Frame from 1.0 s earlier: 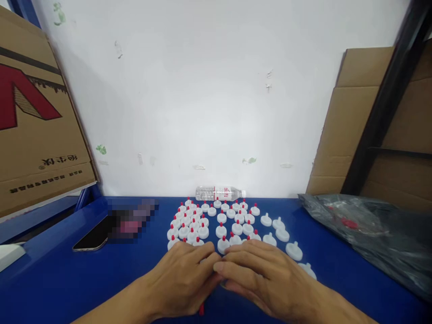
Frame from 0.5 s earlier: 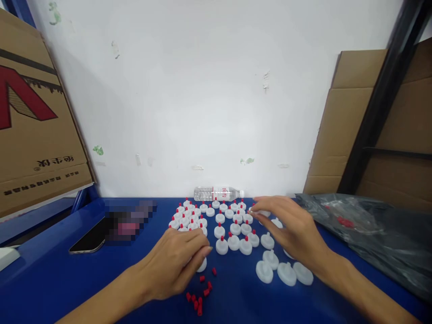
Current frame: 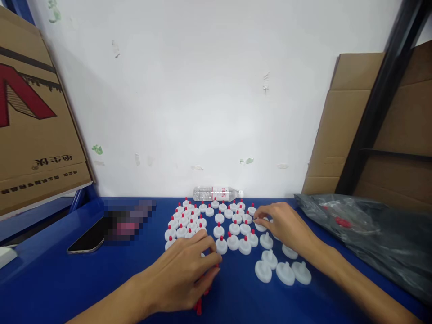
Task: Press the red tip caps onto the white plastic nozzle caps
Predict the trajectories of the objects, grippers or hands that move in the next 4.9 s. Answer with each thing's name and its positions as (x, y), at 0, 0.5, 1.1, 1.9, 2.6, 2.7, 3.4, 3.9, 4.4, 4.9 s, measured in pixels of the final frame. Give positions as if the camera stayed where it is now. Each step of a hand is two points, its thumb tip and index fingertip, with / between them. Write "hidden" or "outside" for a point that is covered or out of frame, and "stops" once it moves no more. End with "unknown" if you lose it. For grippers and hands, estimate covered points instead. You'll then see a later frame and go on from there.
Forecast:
white nozzle cap with red tip: (252, 239) (253, 239) (234, 233) (232, 263) (246, 241) (248, 239) (255, 228) (252, 236) stops
small red tip cap: (218, 269) (222, 268) (222, 321) (222, 321) (222, 321) (222, 321) (224, 313) (223, 293) (223, 294) (222, 285)
left hand: (214, 267)/(219, 270) (213, 269)/(219, 270) (212, 256)/(223, 253) (229, 282)/(222, 263) (216, 249)/(214, 270) (211, 237)/(205, 263) (230, 321)/(224, 319) (222, 300)/(220, 301) (222, 300)/(219, 302) (220, 291)/(220, 294)
right hand: (257, 219)/(256, 222) (249, 231)/(253, 233) (244, 237)/(238, 239) (231, 264)/(219, 258) (240, 250)/(222, 243) (256, 231)/(236, 223) (250, 224)/(253, 225) (247, 231)/(250, 233) (255, 221)/(263, 235) (245, 238)/(247, 239)

